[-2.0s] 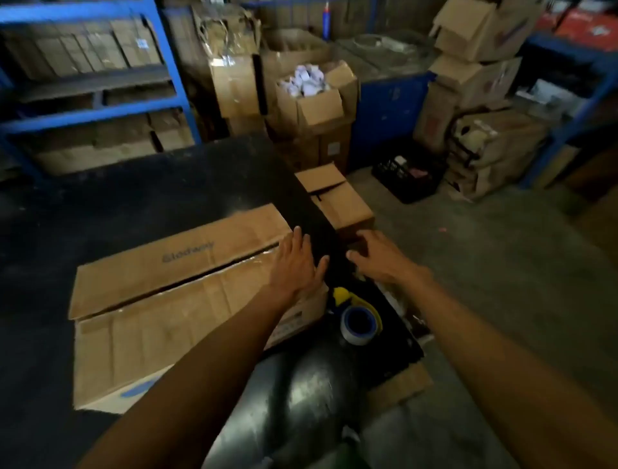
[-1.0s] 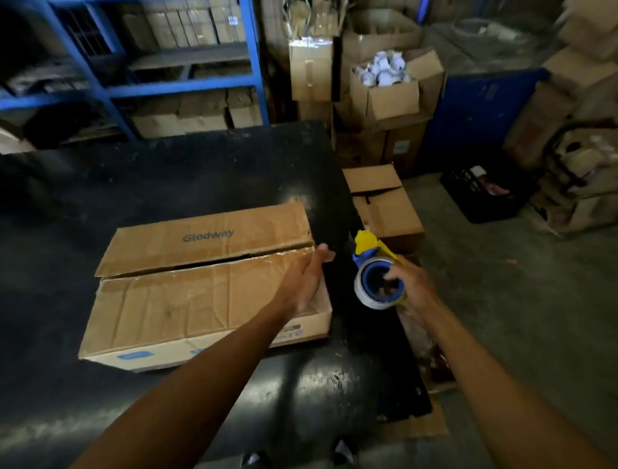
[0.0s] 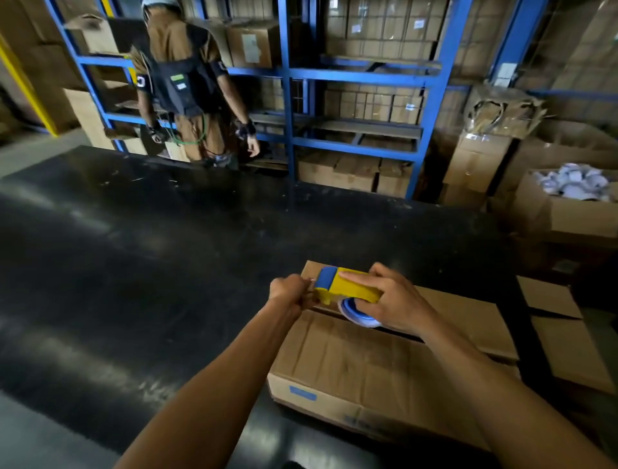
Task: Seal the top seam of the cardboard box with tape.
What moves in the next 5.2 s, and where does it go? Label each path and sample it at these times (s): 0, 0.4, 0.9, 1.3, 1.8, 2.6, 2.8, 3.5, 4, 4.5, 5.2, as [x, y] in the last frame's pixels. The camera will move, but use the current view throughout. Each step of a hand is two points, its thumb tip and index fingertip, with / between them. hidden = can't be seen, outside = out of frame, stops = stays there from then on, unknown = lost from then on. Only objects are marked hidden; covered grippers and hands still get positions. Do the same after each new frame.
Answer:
yellow and blue tape dispenser: [350, 291] [362, 311] [355, 308] [353, 309] [356, 310] [439, 336] [443, 337] [533, 357] outside [596, 392] [581, 357]
Glodway cardboard box: [391, 353] [389, 348] [392, 350] [393, 353] [392, 351] [394, 358] [391, 359] [386, 357] [389, 359] [387, 358] [444, 345]
left hand: [302, 285]/[308, 286] [280, 293]/[285, 295] [287, 306]/[286, 316] [309, 303]/[301, 281] [324, 329]/[325, 303] [417, 369]/[387, 333] [420, 366]/[389, 326] [503, 403]/[462, 341] [498, 402]/[465, 341] [560, 390]/[478, 336] [464, 439]/[485, 382]
right hand: [358, 300]/[346, 268] [362, 321]/[358, 296] [359, 320]/[355, 300] [355, 320]/[351, 299] [356, 322]/[348, 299] [430, 350]/[417, 324] [433, 348]/[419, 322] [514, 365]/[487, 338] [608, 393]/[567, 357] [573, 406]/[543, 377] [547, 344]/[535, 317]

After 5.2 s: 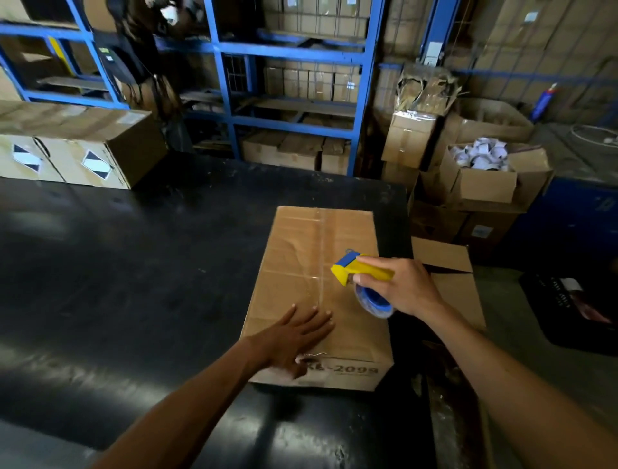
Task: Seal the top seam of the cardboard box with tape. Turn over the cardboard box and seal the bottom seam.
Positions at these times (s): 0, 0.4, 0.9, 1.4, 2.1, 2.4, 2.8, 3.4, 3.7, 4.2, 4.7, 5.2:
yellow and blue tape dispenser: [364, 279] [351, 308] [285, 363] [292, 368] [342, 358] [347, 366] [340, 363] [336, 363] [338, 361] [414, 374] [418, 376] [424, 372]
left hand: [309, 365]/[332, 318] [318, 314]/[326, 313] [266, 339]/[277, 345] [258, 335]/[271, 340] [225, 334]/[226, 332] [242, 345]/[241, 339] [240, 345]/[233, 340] [244, 362]/[265, 336] [282, 363]/[295, 327] [290, 360]/[302, 331] [341, 367]/[353, 337] [343, 367]/[355, 336]
right hand: [357, 276]/[361, 257] [349, 309]/[353, 283] [282, 385]/[286, 344] [293, 393]/[288, 346] [350, 384]/[335, 343] [349, 391]/[337, 360] [344, 392]/[330, 360] [340, 395]/[330, 366] [345, 400]/[331, 365] [418, 399]/[397, 361] [428, 406]/[405, 365] [436, 409]/[416, 369]

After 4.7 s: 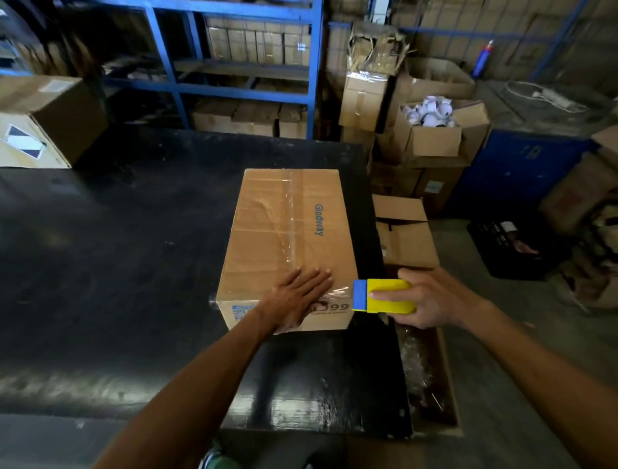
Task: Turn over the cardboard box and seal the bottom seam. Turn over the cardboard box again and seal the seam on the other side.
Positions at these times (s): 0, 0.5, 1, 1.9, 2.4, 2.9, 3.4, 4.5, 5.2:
yellow and blue tape dispenser: [383, 296] [389, 295] [387, 294] [396, 256] [334, 239] [371, 237] [361, 239] [321, 247] [298, 273]
Glodway cardboard box: [288, 248] [290, 245] [290, 246] [283, 242] [307, 262] [307, 255] [262, 256] [267, 247] [264, 249]
left hand: [317, 305]/[326, 279] [319, 304]/[328, 277] [319, 303]/[330, 277] [347, 284]/[330, 261] [310, 297]/[290, 260] [295, 285]/[289, 234] [228, 275]/[250, 245] [277, 304]/[282, 265] [261, 248]/[277, 257]
right hand: [393, 317]/[372, 289] [400, 323]/[381, 293] [406, 325]/[386, 300] [391, 275]/[391, 247] [332, 246]/[335, 228] [360, 239]/[370, 217] [352, 234]/[362, 216] [313, 245]/[319, 224] [299, 295]/[292, 262]

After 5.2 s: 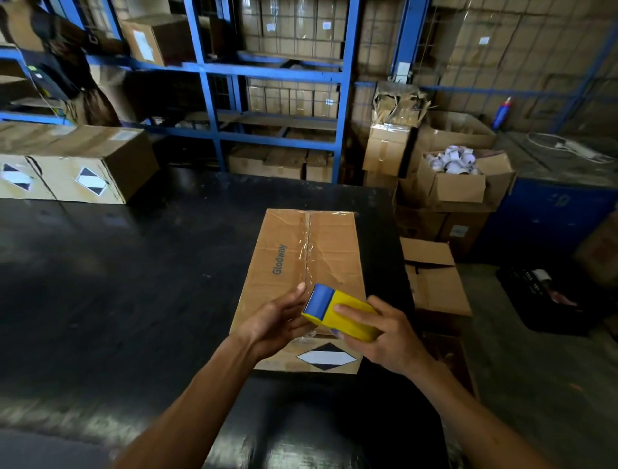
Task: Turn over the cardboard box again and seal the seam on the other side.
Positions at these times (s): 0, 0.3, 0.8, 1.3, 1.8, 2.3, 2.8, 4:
yellow and blue tape dispenser: [341, 313] [327, 319] [318, 310] [328, 329] [305, 336] [301, 335] [298, 335] [351, 332]
left hand: [306, 287]/[319, 296] [287, 283]/[307, 305] [286, 304]/[291, 304] [250, 318]/[249, 317] [238, 330]/[236, 325] [232, 328]/[213, 305] [247, 342]/[259, 318] [308, 341]/[318, 317]
right hand: [341, 335]/[337, 302] [328, 340]/[318, 307] [320, 330]/[313, 297] [331, 351]/[318, 317] [306, 362]/[294, 339] [301, 356]/[291, 336] [297, 356]/[286, 336] [352, 357]/[342, 335]

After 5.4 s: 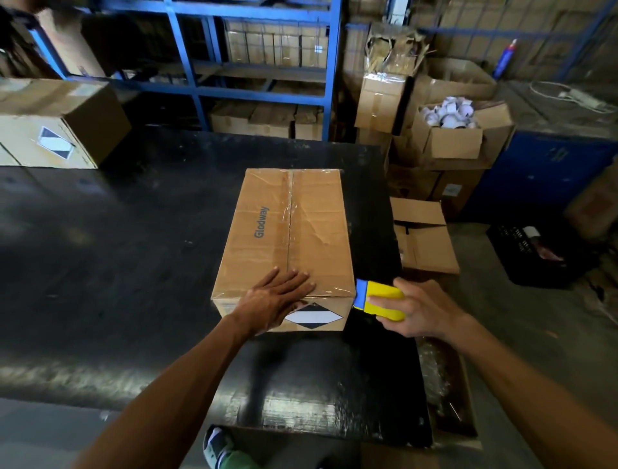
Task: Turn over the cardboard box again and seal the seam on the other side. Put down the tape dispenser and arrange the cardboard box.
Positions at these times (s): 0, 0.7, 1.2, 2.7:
yellow and blue tape dispenser: [380, 300] [387, 294] [389, 325] [362, 304]
Glodway cardboard box: [287, 248] [288, 249] [290, 245] [251, 245]
left hand: [299, 303]/[310, 280] [351, 309]/[350, 301] [358, 287]/[335, 258] [212, 291]/[198, 252]
right hand: [382, 324]/[374, 305] [377, 309]/[376, 289] [393, 318]/[390, 310] [264, 268]/[287, 238]

